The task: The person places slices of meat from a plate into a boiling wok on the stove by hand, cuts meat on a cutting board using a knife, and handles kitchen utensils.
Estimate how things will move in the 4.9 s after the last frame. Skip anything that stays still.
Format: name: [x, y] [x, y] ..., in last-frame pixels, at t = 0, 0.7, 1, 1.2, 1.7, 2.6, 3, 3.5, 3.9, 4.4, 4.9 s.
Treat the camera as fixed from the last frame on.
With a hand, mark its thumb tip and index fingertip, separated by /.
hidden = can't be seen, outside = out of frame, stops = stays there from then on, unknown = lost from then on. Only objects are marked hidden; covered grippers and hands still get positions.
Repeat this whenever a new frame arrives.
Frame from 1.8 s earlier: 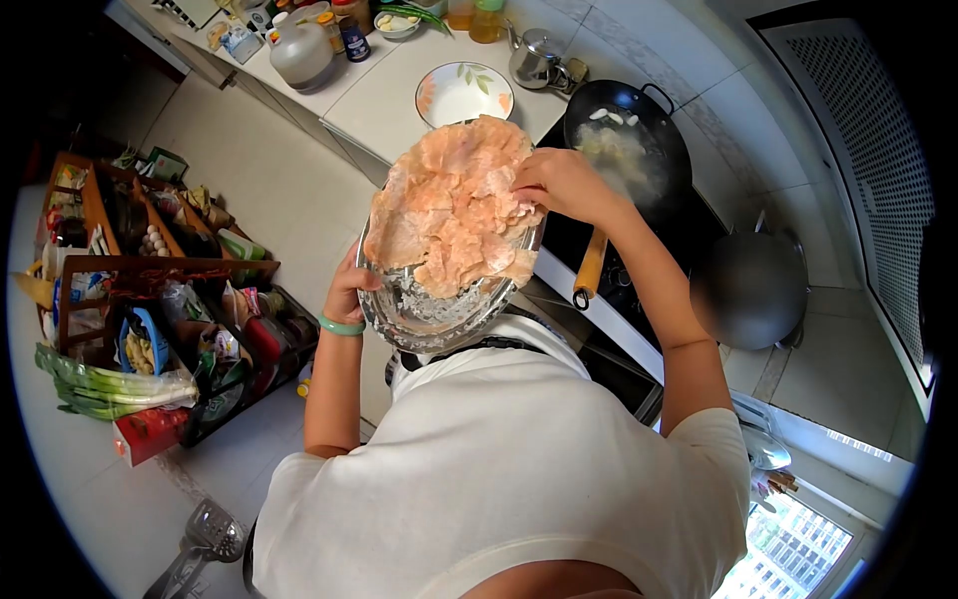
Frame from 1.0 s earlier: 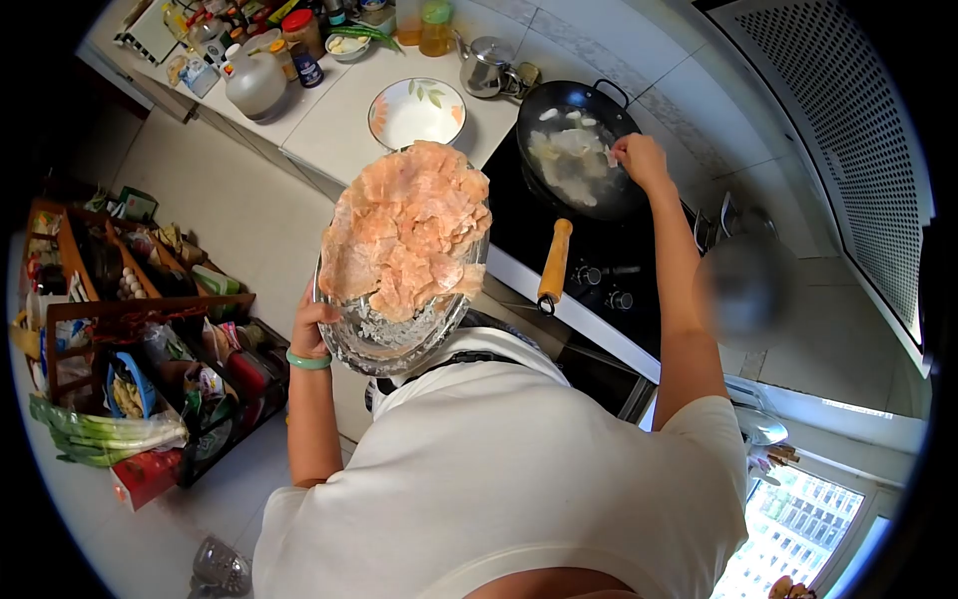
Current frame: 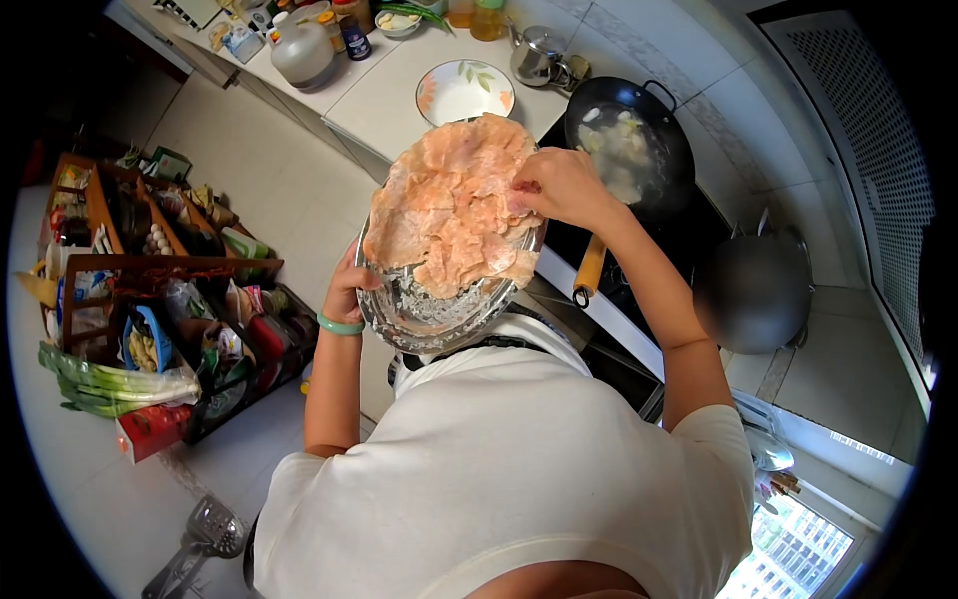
thin raw meat slice: [509, 192] [510, 154] [520, 137] [595, 136] [670, 179] hidden hidden hidden hidden hidden hidden
thin raw meat slice: hidden hidden hidden hidden hidden [514, 197] [517, 164] [668, 179] hidden hidden hidden
thin raw meat slice: hidden hidden hidden hidden hidden hidden hidden hidden hidden [503, 203] [503, 162]
right hand: [520, 196]/[525, 184] [520, 146]/[522, 144] [524, 121]/[527, 120] [601, 107]/[605, 108] [671, 171]/[671, 159] [526, 196]/[524, 185] [535, 152]/[532, 150] [674, 169]/[675, 167] [618, 135]/[616, 124] [516, 212]/[511, 192] [518, 148]/[519, 142]

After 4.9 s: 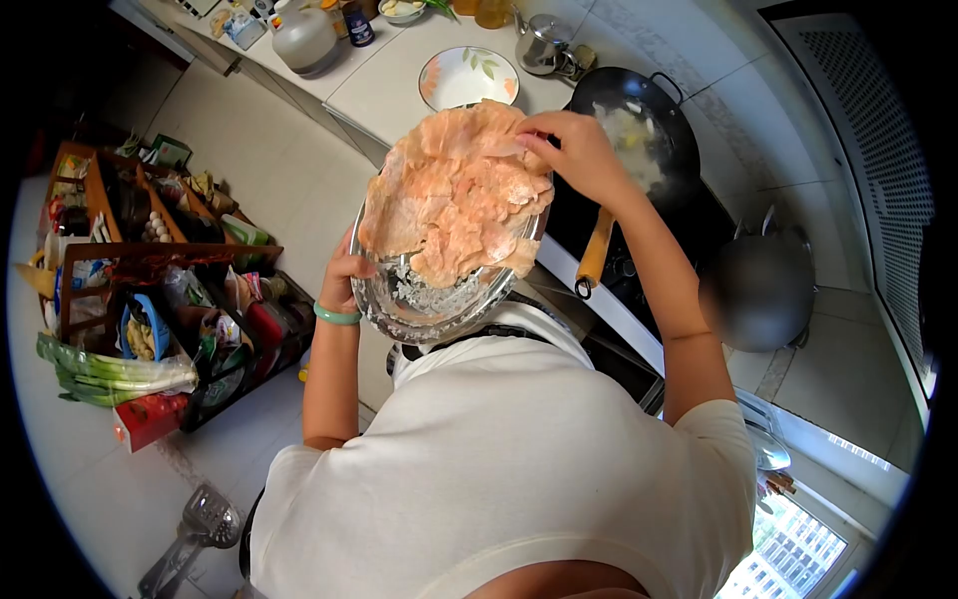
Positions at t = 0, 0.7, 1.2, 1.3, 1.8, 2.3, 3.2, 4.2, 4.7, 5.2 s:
thin raw meat slice: [507, 148] [669, 154] hidden hidden hidden hidden hidden hidden hidden hidden
thin raw meat slice: hidden hidden hidden hidden [458, 236] [453, 207] [640, 164] hidden hidden hidden
thin raw meat slice: hidden hidden hidden hidden hidden hidden hidden [469, 236] [544, 171] [647, 162]
right hand: [523, 134]/[524, 128] [676, 138]/[681, 141] [576, 136]/[575, 121] [516, 181]/[513, 162] [475, 242]/[469, 221] [466, 197]/[468, 192] [645, 150]/[647, 148] [476, 232]/[478, 224] [559, 161]/[554, 158] [653, 151]/[655, 144]

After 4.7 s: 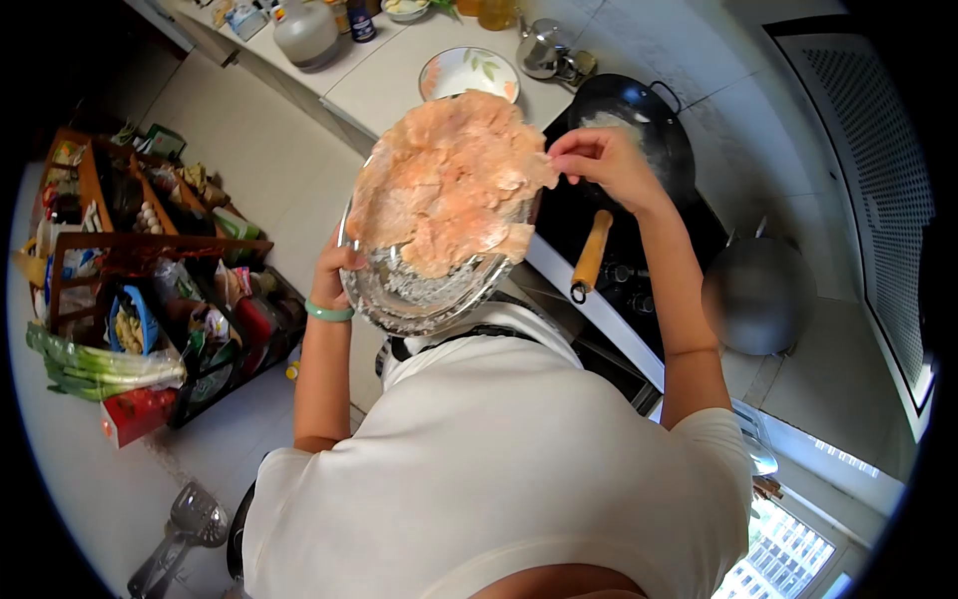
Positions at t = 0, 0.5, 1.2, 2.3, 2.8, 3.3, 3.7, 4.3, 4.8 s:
oval metal plate of meat slices: [442, 213] [436, 211] [440, 212] [437, 212] [436, 215] [439, 216] [440, 215] [421, 216] [439, 215]
thin raw meat slice: [540, 171] [642, 166] hidden hidden hidden hidden hidden hidden hidden
thin raw meat slice: hidden hidden [424, 161] [626, 151] hidden hidden hidden hidden hidden
thin raw meat slice: hidden hidden hidden hidden hidden [403, 163] [475, 139] [628, 157] hidden
right hand: [556, 161]/[551, 157] [648, 155]/[650, 148] [431, 159]/[431, 143] [628, 152]/[628, 147] [496, 160]/[489, 142] [408, 155]/[400, 141] [483, 131]/[487, 121] [641, 145]/[640, 141] [455, 178]/[443, 153]

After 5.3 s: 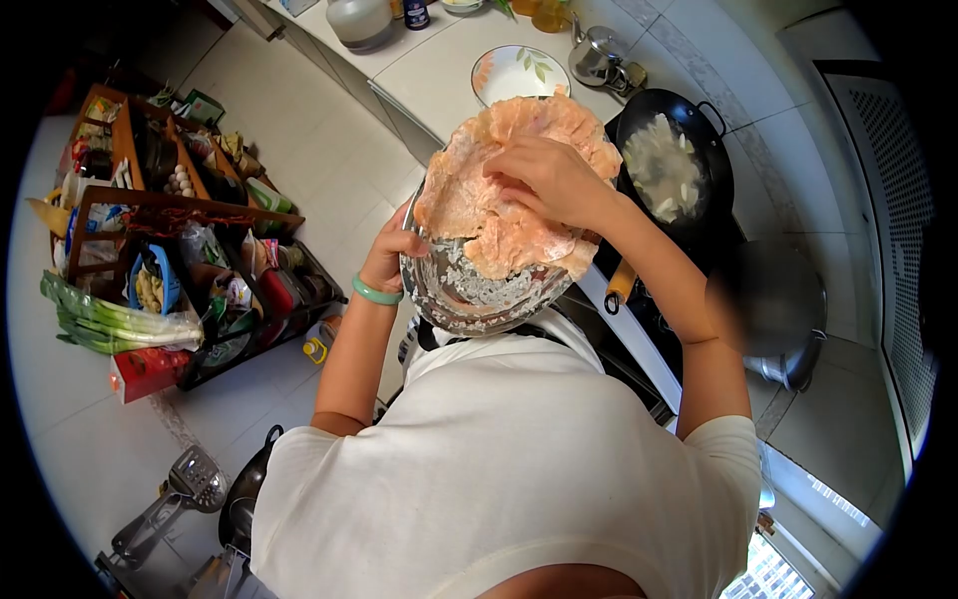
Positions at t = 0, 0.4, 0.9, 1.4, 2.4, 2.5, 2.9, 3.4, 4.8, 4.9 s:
thin raw meat slice: [491, 181] [527, 162] [689, 197] hidden hidden hidden hidden hidden hidden hidden
thin raw meat slice: hidden hidden hidden [583, 193] [713, 176] [709, 182] hidden hidden hidden hidden
thin raw meat slice: hidden hidden hidden hidden hidden hidden hidden [548, 223] [676, 183] [676, 183]
right hand: [506, 192]/[503, 177] [543, 160]/[535, 149] [695, 189]/[690, 177] [593, 198]/[589, 180] [723, 164]/[722, 160] [717, 171]/[716, 168] [708, 148]/[710, 140] [555, 217]/[548, 197] [699, 159]/[703, 147] [684, 155]/[689, 139]

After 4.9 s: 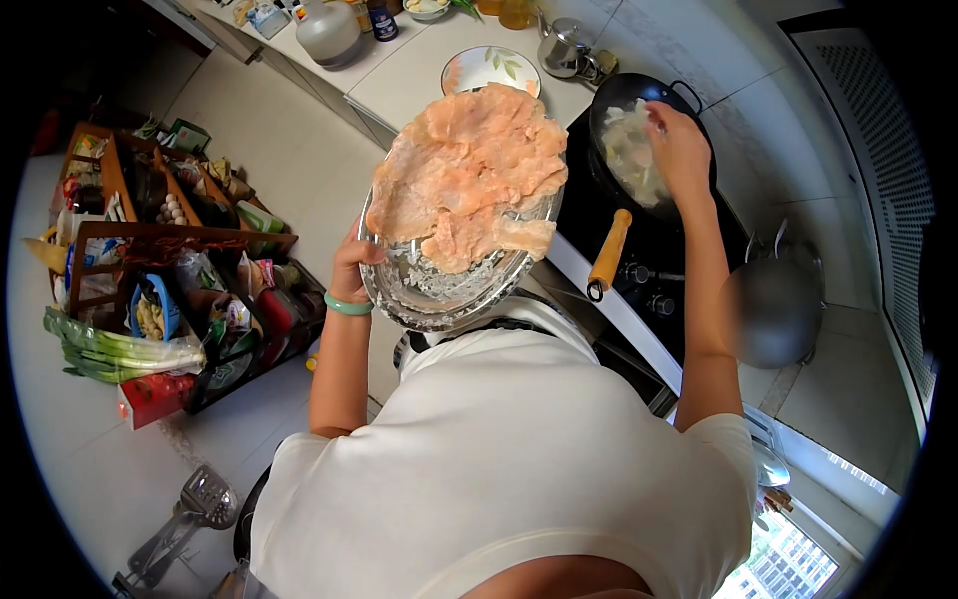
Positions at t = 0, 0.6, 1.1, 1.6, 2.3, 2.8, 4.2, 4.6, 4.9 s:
oval metal plate of meat slices: [463, 207] [458, 210] [460, 211] [461, 209] [467, 206] [456, 204] [468, 208] [452, 196] [437, 186]
thin raw meat slice: hidden hidden [452, 176] [465, 184] [558, 138] [683, 161] hidden hidden hidden
thin raw meat slice: hidden hidden hidden hidden hidden hidden [560, 135] [682, 151] [679, 159]
left hand: [374, 251]/[397, 192] [370, 254]/[403, 186] [371, 252]/[404, 183] [373, 252]/[405, 182] [373, 250]/[401, 187] [366, 255]/[384, 201] [373, 252]/[401, 190] [360, 245]/[378, 198] [346, 242]/[364, 196]
right hand: [645, 126]/[648, 110] [491, 179]/[486, 159] [465, 185]/[451, 158] [476, 177]/[476, 165] [571, 118]/[567, 114] [684, 145]/[686, 142] [576, 115]/[575, 107] [681, 139]/[682, 134] [683, 150]/[683, 146]

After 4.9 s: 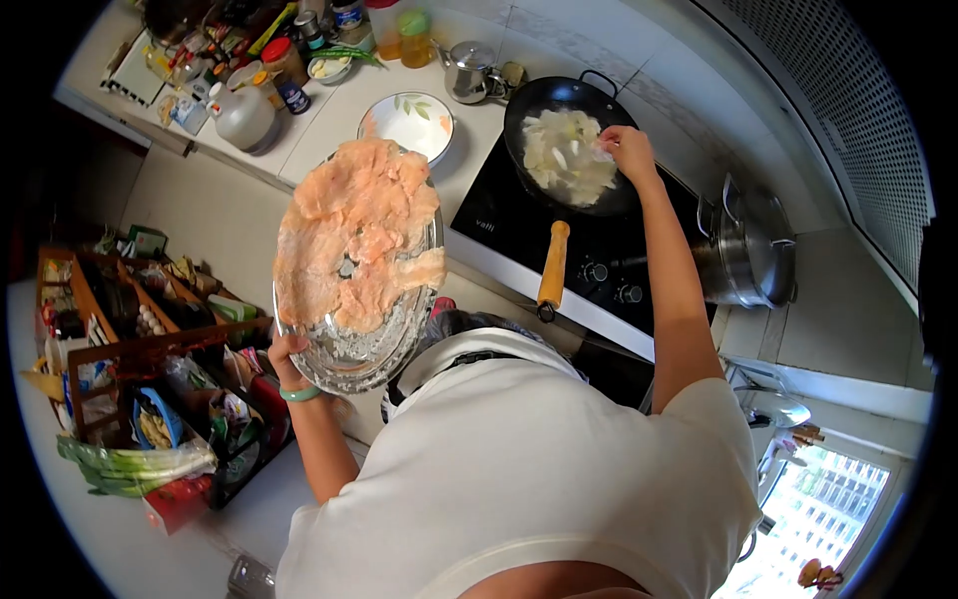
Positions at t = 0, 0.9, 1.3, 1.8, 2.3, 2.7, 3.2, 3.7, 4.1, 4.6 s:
oval metal plate of meat slices: [358, 265] [390, 265] [602, 412] [651, 369] [664, 365] [667, 377] stops
small starch-coated meat slice: hidden [628, 537] [628, 537] [628, 537] [617, 504] [618, 510] [618, 506] [623, 531] [640, 437] [511, 102]
small starch-coated meat slice: hidden [636, 515] [636, 515] [636, 515] [636, 515] [636, 515] [636, 515] [639, 515] [593, 421] [388, 68]
left hand: [297, 335]/[303, 285] [254, 282]/[300, 234] [522, 395]/[549, 378] [613, 384]/[636, 351] [630, 387]/[650, 357] [631, 402]/[633, 388] [626, 476]/[632, 470] [633, 494]/[634, 487] [587, 376]/[595, 366] [403, 68]/[406, 55]
right hand: [602, 140]/[602, 135] [618, 408]/[632, 401] [624, 513]/[632, 511] [639, 540]/[643, 537] [611, 501]/[622, 501] [613, 505]/[617, 507] [612, 502]/[617, 499] [619, 526]/[623, 523] [640, 426]/[644, 421] [519, 105]/[525, 97]

